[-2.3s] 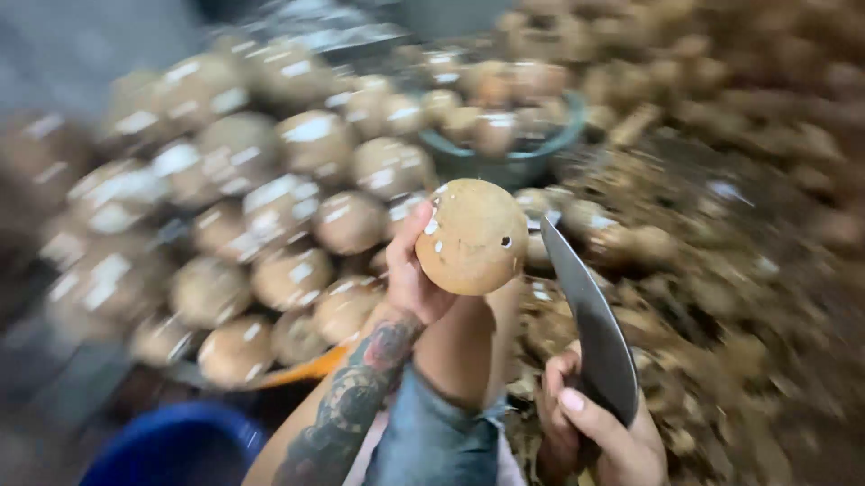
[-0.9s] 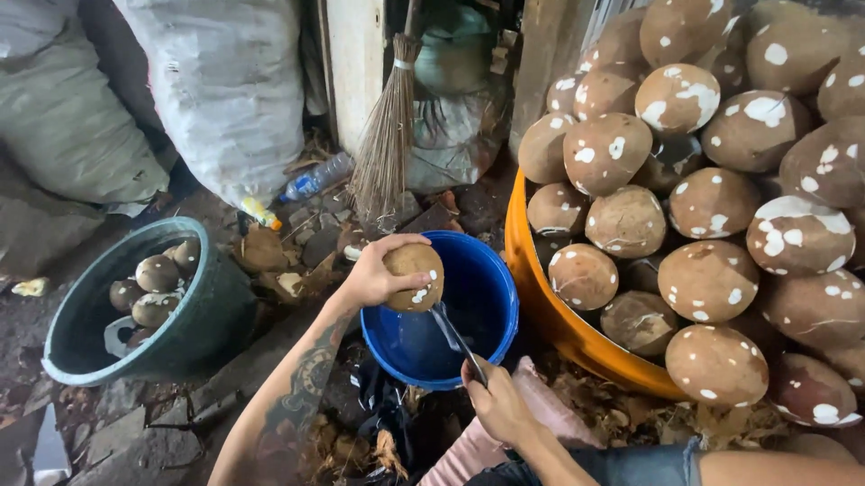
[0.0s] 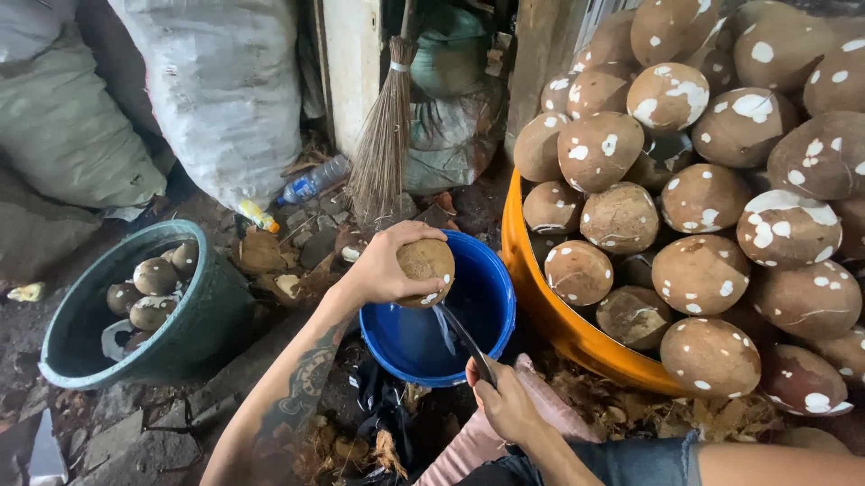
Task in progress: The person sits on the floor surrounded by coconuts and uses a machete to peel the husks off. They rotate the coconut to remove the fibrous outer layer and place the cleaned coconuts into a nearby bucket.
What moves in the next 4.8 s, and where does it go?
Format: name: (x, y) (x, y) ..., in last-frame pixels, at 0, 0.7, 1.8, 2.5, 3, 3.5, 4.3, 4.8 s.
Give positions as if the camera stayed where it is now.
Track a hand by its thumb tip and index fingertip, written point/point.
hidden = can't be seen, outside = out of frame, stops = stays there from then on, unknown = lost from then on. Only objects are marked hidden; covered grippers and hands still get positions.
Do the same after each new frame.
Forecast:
smooth shelled coconut: (423, 271) (424, 272) (426, 271) (418, 269) (680, 246) outside outside outside
curved dark machete: (468, 344) (469, 347) (470, 347) (475, 341) outside outside outside outside
left hand: (443, 286)/(446, 241) (444, 288)/(449, 242) (445, 291)/(450, 244) (431, 266)/(435, 236) (641, 230)/(687, 202) outside outside outside
right hand: (475, 384)/(476, 389) (476, 386)/(476, 390) (477, 387)/(477, 390) (482, 393)/(477, 388) outside/(832, 481) outside outside outside

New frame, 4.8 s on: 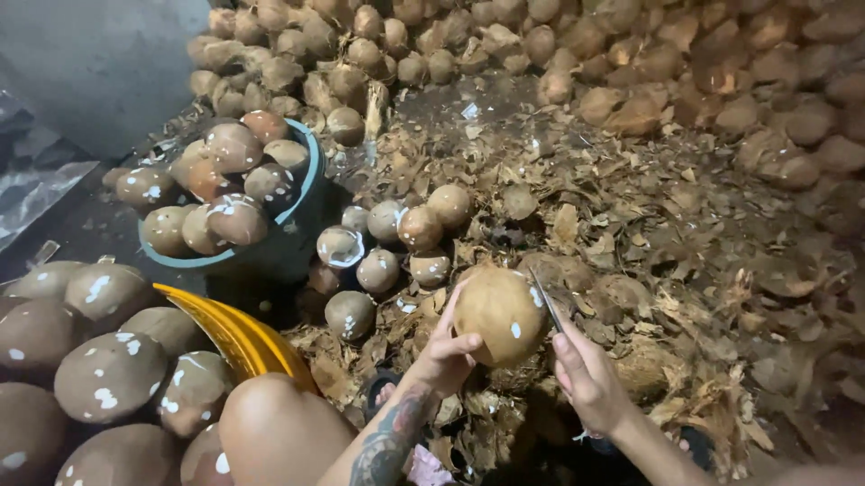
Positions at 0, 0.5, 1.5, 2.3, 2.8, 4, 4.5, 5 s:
smooth shelled coconut: (500, 317) (505, 331) (501, 336) (488, 335) (479, 326) (459, 294) (387, 291) (383, 302)
curved dark machete: (551, 313) (514, 368) (526, 351) (576, 304) (596, 292) (603, 305) stops
left hand: (480, 342)/(483, 278) (482, 307)/(486, 309) (494, 323)/(493, 299) (480, 318)/(475, 289) (466, 316)/(448, 289) (426, 267)/(417, 253) (327, 245)/(305, 232) (322, 251)/(300, 233)
right hand: (561, 337)/(547, 295) (510, 406)/(515, 332) (530, 383)/(530, 313) (550, 327)/(570, 292) (575, 323)/(600, 293) (451, 309)/(465, 252) (382, 320)/(393, 274) (383, 311)/(391, 282)

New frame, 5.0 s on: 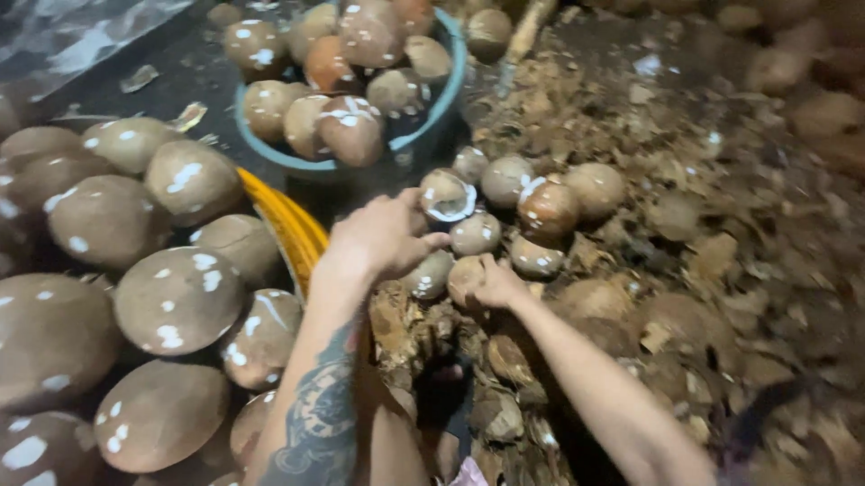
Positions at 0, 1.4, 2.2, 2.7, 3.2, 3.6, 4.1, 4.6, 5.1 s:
left hand: (450, 239)/(424, 195) (521, 363)/(532, 319) (512, 344)/(507, 299) (521, 344)/(523, 298) (520, 350)/(523, 303) (524, 361)/(524, 310) (567, 407)/(579, 342) outside outside/(799, 473)
right hand: (464, 289)/(482, 257) outside outside outside outside outside outside outside outside

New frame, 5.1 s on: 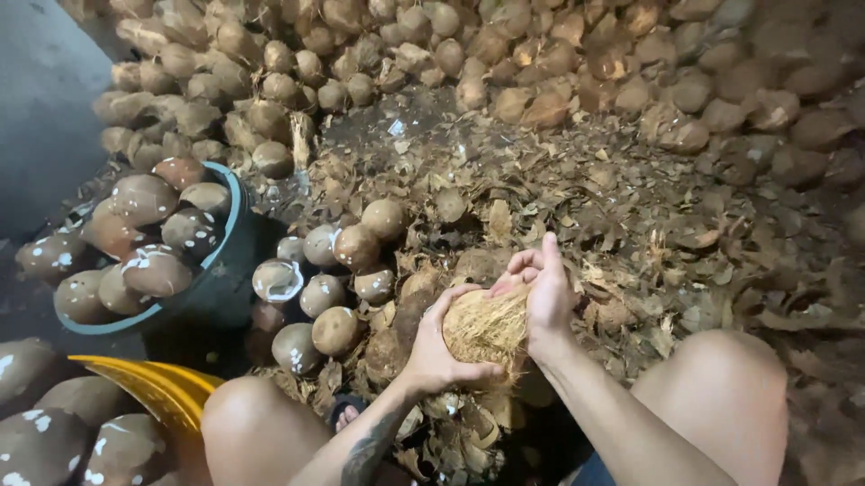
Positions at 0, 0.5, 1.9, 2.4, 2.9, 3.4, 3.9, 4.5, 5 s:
fibrous hairy coconut: (485, 332) (479, 303) (484, 276) (492, 290) (497, 290) (487, 286) (506, 303) (505, 297) (527, 304)
long strip of coconut husk: hidden hidden hidden hidden (527, 250) (503, 228) (576, 210) (607, 218) (665, 235)
left hand: (499, 375)/(479, 287) (499, 349)/(476, 255) (520, 309)/(455, 228) (514, 342)/(492, 235) (508, 323)/(474, 262) (513, 326)/(480, 243) (491, 290)/(484, 286) (492, 309)/(492, 243) (502, 316)/(503, 267)
right hand: (558, 238)/(513, 273) (607, 212)/(556, 252) (609, 178)/(563, 233) (497, 214)/(500, 266) (545, 179)/(544, 206) (494, 263)/(514, 287) (564, 207)/(557, 231) (595, 230)/(583, 236) (651, 250)/(638, 242)

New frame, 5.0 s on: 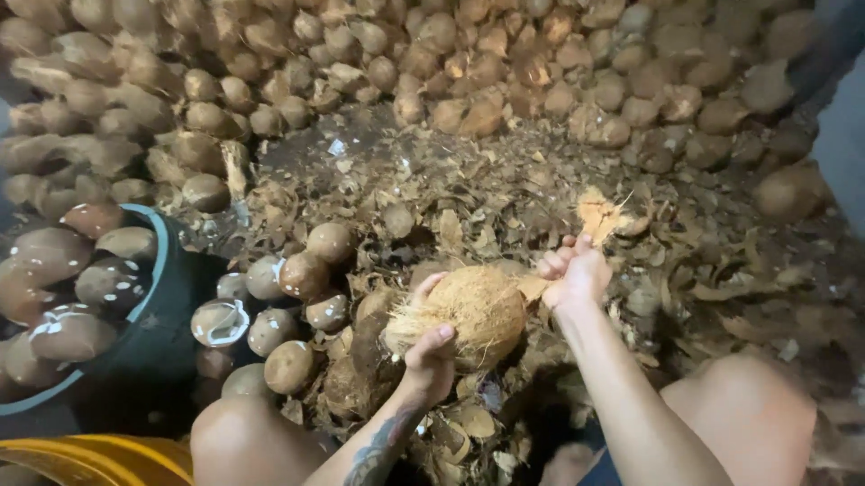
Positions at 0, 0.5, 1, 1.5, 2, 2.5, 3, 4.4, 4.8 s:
fibrous hairy coconut: (470, 317) (428, 318) (376, 325) (343, 331) (362, 316) (410, 346) (416, 333) (417, 329) (377, 326)
long strip of coconut husk: (591, 232) (829, 199) (735, 283) (607, 333) (582, 338) stops
left hand: (448, 333)/(446, 281) (399, 326)/(411, 293) (354, 325)/(356, 310) (342, 328)/(328, 308) (377, 323)/(349, 305) (428, 387)/(401, 313) (444, 365)/(416, 293) (435, 371)/(409, 308) (385, 316)/(352, 299)
right hand: (585, 245)/(572, 240) (806, 231)/(783, 227) (730, 312)/(750, 288) (617, 385)/(594, 338) (504, 311)/(506, 299) (387, 326)/(389, 312) (464, 225)/(455, 294) (418, 308)/(426, 305) (427, 306)/(437, 302)

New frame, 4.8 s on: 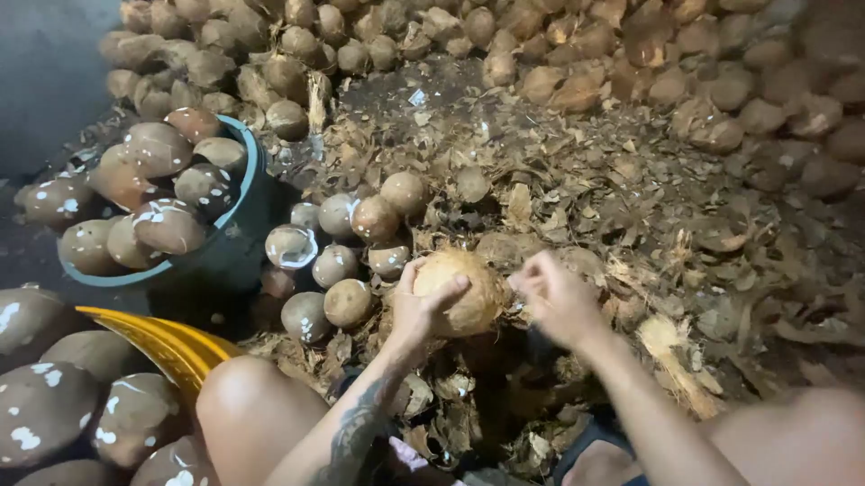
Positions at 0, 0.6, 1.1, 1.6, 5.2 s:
fibrous hairy coconut: (458, 292) (465, 297) (450, 297) (456, 296) (379, 266)
left hand: (472, 283)/(435, 259) (469, 272)/(451, 271) (458, 284)/(434, 260) (462, 294)/(438, 256) (369, 261)/(369, 244)
right hand: (509, 283)/(518, 281) (517, 286)/(517, 282) (583, 247)/(595, 228) (548, 269)/(553, 270) unknown

